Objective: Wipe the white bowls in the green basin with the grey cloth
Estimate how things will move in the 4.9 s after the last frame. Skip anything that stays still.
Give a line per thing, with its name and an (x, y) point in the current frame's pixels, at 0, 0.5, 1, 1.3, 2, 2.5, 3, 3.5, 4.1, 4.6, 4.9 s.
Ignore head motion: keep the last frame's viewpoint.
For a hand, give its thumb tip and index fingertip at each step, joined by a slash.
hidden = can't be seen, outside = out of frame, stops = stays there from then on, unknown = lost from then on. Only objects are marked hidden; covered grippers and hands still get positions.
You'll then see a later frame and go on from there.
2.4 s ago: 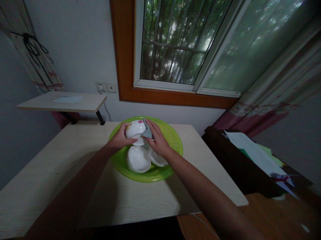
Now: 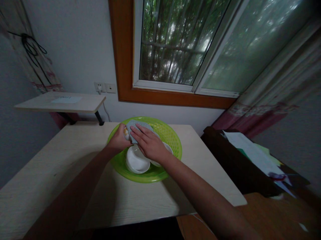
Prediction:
white bowl with pink flowers: (128, 134) (133, 128) (132, 130) (130, 130) (131, 126) (129, 128) (132, 127) (135, 128) (134, 131) (130, 133) (131, 127)
grey cloth: (134, 128) (146, 127) (144, 127) (137, 128) (146, 129) (139, 127) (147, 132) (150, 131) (147, 128) (135, 129) (145, 128)
left hand: (135, 141)/(128, 131) (132, 137)/(124, 127) (133, 138)/(125, 128) (134, 138)/(126, 128) (131, 134)/(122, 126) (132, 135)/(124, 126) (131, 134)/(123, 126) (134, 137)/(126, 127) (135, 140)/(128, 128) (135, 140)/(129, 129) (133, 134)/(126, 126)
right hand: (137, 144)/(129, 133) (146, 132)/(143, 123) (146, 133)/(142, 122) (142, 139)/(135, 127) (146, 133)/(142, 124) (143, 139)/(138, 126) (146, 132)/(143, 129) (142, 137)/(145, 123) (143, 137)/(145, 120) (136, 148)/(132, 129) (143, 136)/(144, 120)

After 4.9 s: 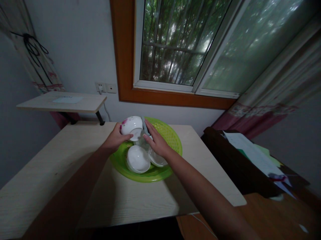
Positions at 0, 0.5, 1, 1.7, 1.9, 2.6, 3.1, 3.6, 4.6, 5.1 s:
white bowl with pink flowers: (132, 127) (133, 130) (132, 131) (130, 134) (132, 130) (133, 129) (134, 131) (137, 133) (131, 130) (131, 130)
grey cloth: (146, 128) (146, 130) (140, 129) (136, 129) (141, 130) (143, 131) (145, 130) (146, 132) (140, 130) (139, 133)
left hand: (134, 134)/(127, 126) (135, 138)/(129, 128) (137, 138)/(130, 130) (136, 140)/(130, 134) (136, 138)/(129, 130) (135, 138)/(129, 127) (136, 137)/(134, 125) (132, 134)/(136, 126) (128, 131)/(131, 123) (128, 131)/(131, 123)
right hand: (144, 136)/(144, 120) (144, 138)/(143, 121) (142, 137)/(139, 124) (138, 143)/(131, 131) (142, 136)/(141, 122) (146, 135)/(143, 121) (145, 133)/(143, 120) (148, 130)/(145, 120) (141, 137)/(135, 128) (140, 141)/(134, 132)

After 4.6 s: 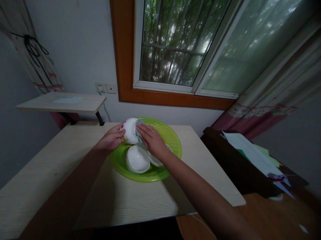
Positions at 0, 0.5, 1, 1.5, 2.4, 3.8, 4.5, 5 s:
grey cloth: (139, 131) (138, 133) (138, 135) (139, 135) (138, 134) (140, 146) (141, 154) (140, 154)
right hand: (140, 138)/(135, 128) (140, 141)/(134, 132) (141, 141)/(136, 135) (142, 138)/(138, 133) (140, 139)/(137, 129) (142, 141)/(136, 132) (140, 149)/(139, 143) (142, 149)/(137, 144)

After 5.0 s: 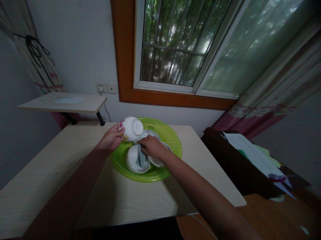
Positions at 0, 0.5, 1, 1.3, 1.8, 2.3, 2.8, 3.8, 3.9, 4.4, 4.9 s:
grey cloth: (140, 154) (139, 142) (140, 138) (142, 133) (137, 136) (137, 139) (141, 135) (137, 141) (137, 141) (136, 140) (135, 137)
left hand: (126, 129)/(128, 123) (126, 128)/(127, 123) (129, 132)/(132, 124) (128, 130)/(129, 122) (128, 131)/(130, 124) (127, 129)/(128, 123) (126, 129)/(127, 124) (127, 131)/(129, 123) (128, 131)/(130, 123) (133, 137)/(135, 128) (132, 137)/(133, 127)
right hand: (142, 149)/(138, 144) (145, 136)/(142, 134) (145, 138)/(139, 131) (142, 139)/(139, 129) (142, 140)/(136, 131) (145, 139)/(138, 134) (145, 138)/(140, 129) (139, 143)/(139, 139) (139, 143)/(139, 141) (140, 143)/(136, 140) (142, 137)/(138, 128)

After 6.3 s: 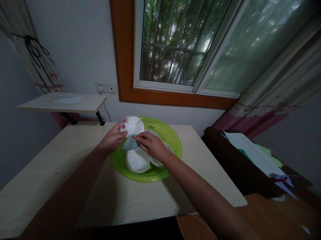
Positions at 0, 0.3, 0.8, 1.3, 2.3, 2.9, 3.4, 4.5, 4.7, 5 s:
grey cloth: (130, 143) (140, 133) (142, 130) (141, 131) (139, 133) (144, 137) (142, 139) (139, 138) (137, 137) (138, 133)
left hand: (130, 132)/(128, 125) (132, 137)/(133, 129) (133, 138)/(133, 131) (133, 138)/(131, 131) (134, 141)/(135, 135) (130, 137)/(131, 129) (124, 130)/(125, 122) stops
right hand: (138, 144)/(131, 139) (149, 134)/(144, 126) (145, 136)/(140, 127) (147, 131)/(143, 123) (143, 138)/(139, 126) (148, 130)/(144, 127) (144, 137)/(142, 130) (144, 139)/(139, 134) (141, 141)/(137, 134) (141, 138)/(140, 127)

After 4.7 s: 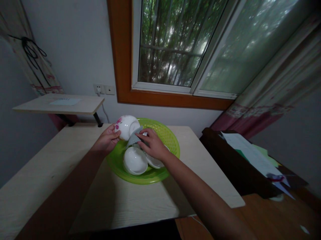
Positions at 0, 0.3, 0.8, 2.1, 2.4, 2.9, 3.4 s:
right hand: (138, 143)/(135, 135) (139, 139)/(138, 129) (138, 142)/(136, 130) (138, 144)/(134, 136) (140, 139)/(139, 127) (138, 144)/(133, 136) (141, 138)/(138, 130)

